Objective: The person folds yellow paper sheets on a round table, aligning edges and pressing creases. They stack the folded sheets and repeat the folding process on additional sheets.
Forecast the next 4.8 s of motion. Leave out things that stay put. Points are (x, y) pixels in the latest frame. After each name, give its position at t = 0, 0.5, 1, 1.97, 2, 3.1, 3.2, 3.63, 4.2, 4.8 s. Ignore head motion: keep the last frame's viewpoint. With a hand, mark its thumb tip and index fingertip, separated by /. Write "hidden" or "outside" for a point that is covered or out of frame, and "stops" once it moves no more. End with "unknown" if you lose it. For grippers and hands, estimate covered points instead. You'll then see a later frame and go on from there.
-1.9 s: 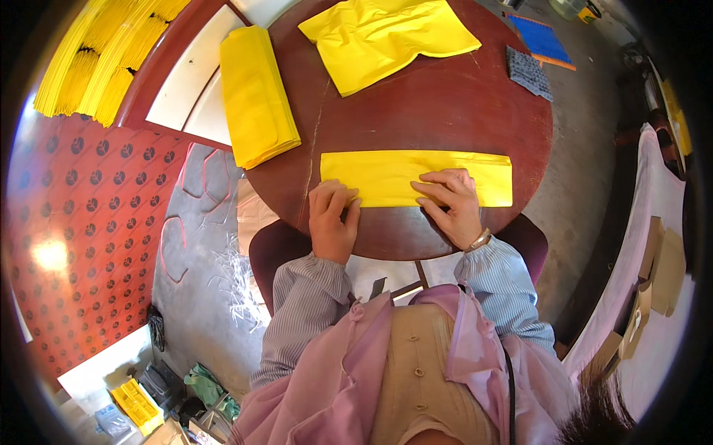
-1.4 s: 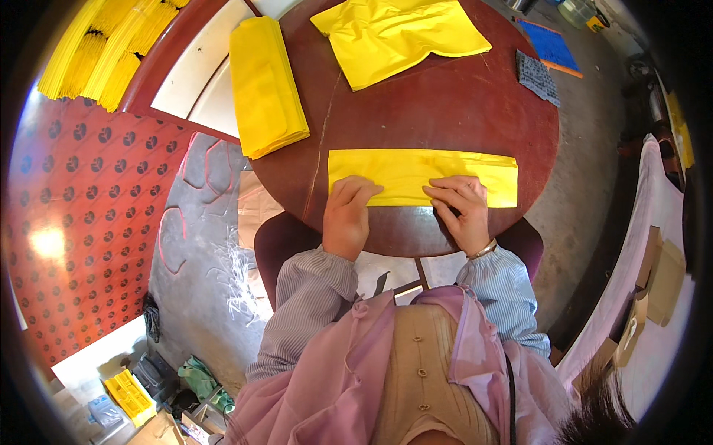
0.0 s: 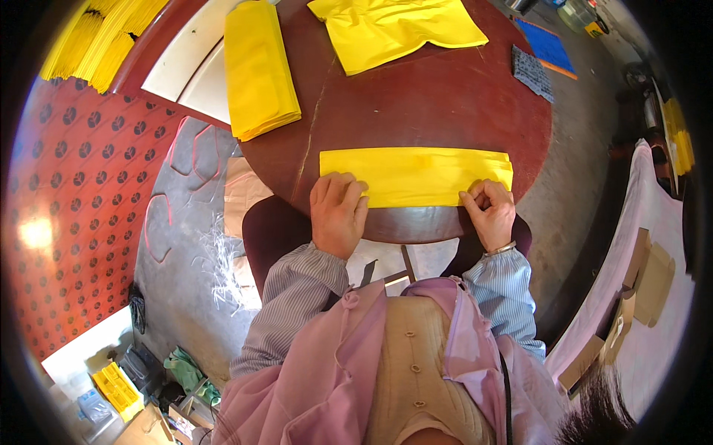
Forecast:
folded yellow paper sheet: (416, 177) (418, 154) (421, 154) (429, 157) (429, 157) (425, 161) stops
left hand: (362, 201)/(366, 184) (365, 178)/(369, 170) (383, 169)/(393, 159) (409, 185)/(433, 176) (404, 185)/(428, 176) (397, 192)/(420, 176) (389, 193)/(410, 176) (374, 182)/(366, 181) (395, 197)/(419, 180) (395, 184)/(386, 184)
right hand: (463, 196)/(473, 197) (476, 183)/(476, 172) (439, 181)/(438, 171) (453, 195)/(451, 179) (457, 196)/(456, 182) (470, 197)/(469, 182) (459, 197)/(457, 184) (471, 189)/(480, 195) (444, 201)/(437, 183) (484, 193)/(490, 198)

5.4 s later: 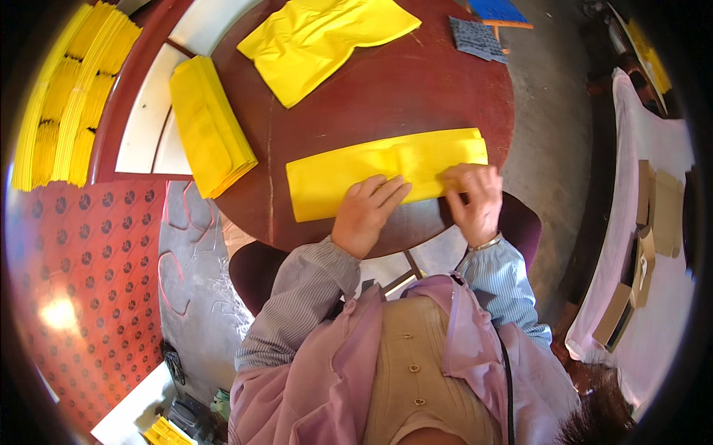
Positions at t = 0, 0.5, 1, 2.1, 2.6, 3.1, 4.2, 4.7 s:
left hand: (387, 209)/(406, 187) (339, 217)/(336, 207) (338, 195)/(328, 187) (368, 195)/(373, 179) (397, 189)/(378, 147) (400, 191)/(390, 151) (380, 193)/(332, 160) (396, 173)/(374, 136)
right hand: (448, 187)/(448, 178) (450, 192)/(452, 186) (465, 180)/(468, 174) (442, 194)/(445, 189) (455, 182)/(465, 188) (442, 189)/(436, 159) (409, 170)/(409, 132) (406, 170)/(406, 132)

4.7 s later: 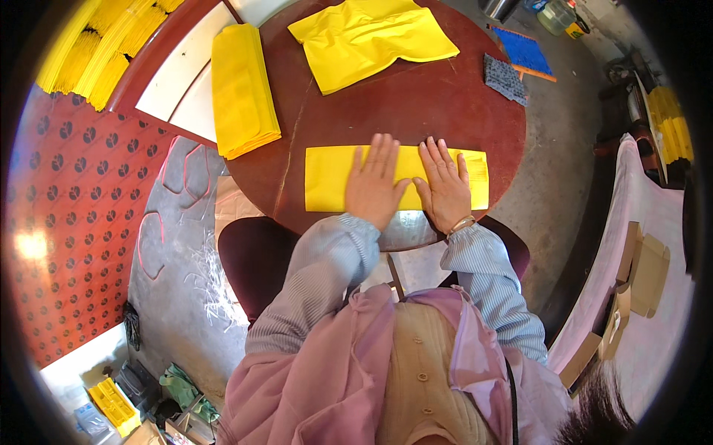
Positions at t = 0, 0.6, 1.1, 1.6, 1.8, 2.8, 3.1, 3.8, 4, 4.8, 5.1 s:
folded yellow paper sheet: (401, 177) (398, 177) (396, 176) (395, 176) (397, 174) (392, 175) (382, 196) (379, 224) (386, 227) (224, 69) (247, 89)
left hand: (406, 180)/(394, 141) (367, 178)/(337, 138) (372, 176)/(348, 138) (358, 174)/(330, 138) (388, 173)/(364, 133) (356, 174)/(323, 137) (335, 179)/(316, 139) (363, 238)/(371, 229) (371, 240)/(380, 230) (215, 42)/(226, 34) (236, 63)/(238, 60)
right hand: (415, 179)/(423, 145) (442, 173)/(455, 145) (440, 171)/(453, 144) (443, 170)/(455, 142) (443, 168)/(456, 140) (434, 168)/(448, 138) (439, 203)/(446, 179) (427, 270)/(422, 251) (426, 269)/(418, 251) (254, 115)/(252, 99) (265, 118)/(265, 109)

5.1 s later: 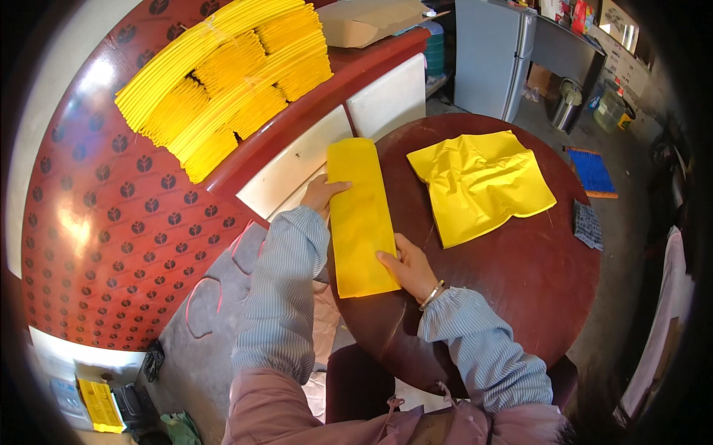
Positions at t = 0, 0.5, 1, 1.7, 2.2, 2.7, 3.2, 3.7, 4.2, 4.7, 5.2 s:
folded yellow paper sheet: (362, 217) (363, 215) (363, 221) (364, 224) (348, 215) stops
bunch of wrinkled yellow paper sheets: (479, 182) (479, 182) (479, 182) (479, 182) (477, 179) (495, 223) (514, 286) (504, 282) (500, 278) stops
left hand: (350, 182)/(349, 175) (354, 169)/(341, 143) (376, 175)/(364, 151) (401, 174)/(392, 145) (494, 213)/(506, 191) (479, 264)/(504, 254) (482, 337)/(520, 330) (498, 346)/(515, 339) (508, 346)/(513, 338) stops
right hand: (378, 254)/(377, 242) (374, 254)/(376, 240) (351, 288)/(345, 259) (477, 286)/(477, 272) (572, 222)/(574, 219) (569, 283)/(573, 267) (533, 364)/(536, 353) (524, 359)/(525, 349) (526, 351)/(530, 345) stops

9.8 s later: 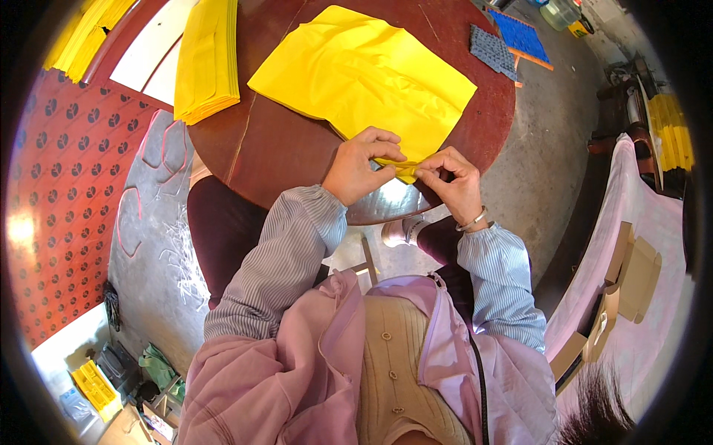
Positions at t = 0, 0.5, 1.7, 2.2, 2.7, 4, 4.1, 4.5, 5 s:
left hand: (389, 171)/(400, 158) (397, 169)/(397, 157) (398, 157)/(396, 153) (394, 160)/(398, 153) (396, 159)/(395, 151) (392, 161)/(397, 153) (393, 161)/(397, 153) (395, 156)/(394, 149) (399, 155)/(397, 149)
right hand: (419, 173)/(420, 167) (481, 104)/(482, 98) (417, 186)/(414, 170) (419, 175)/(419, 167) (419, 178)/(422, 166) (417, 172)/(419, 165) (416, 171)/(419, 164) (418, 177)/(423, 162) (416, 179)/(417, 170)

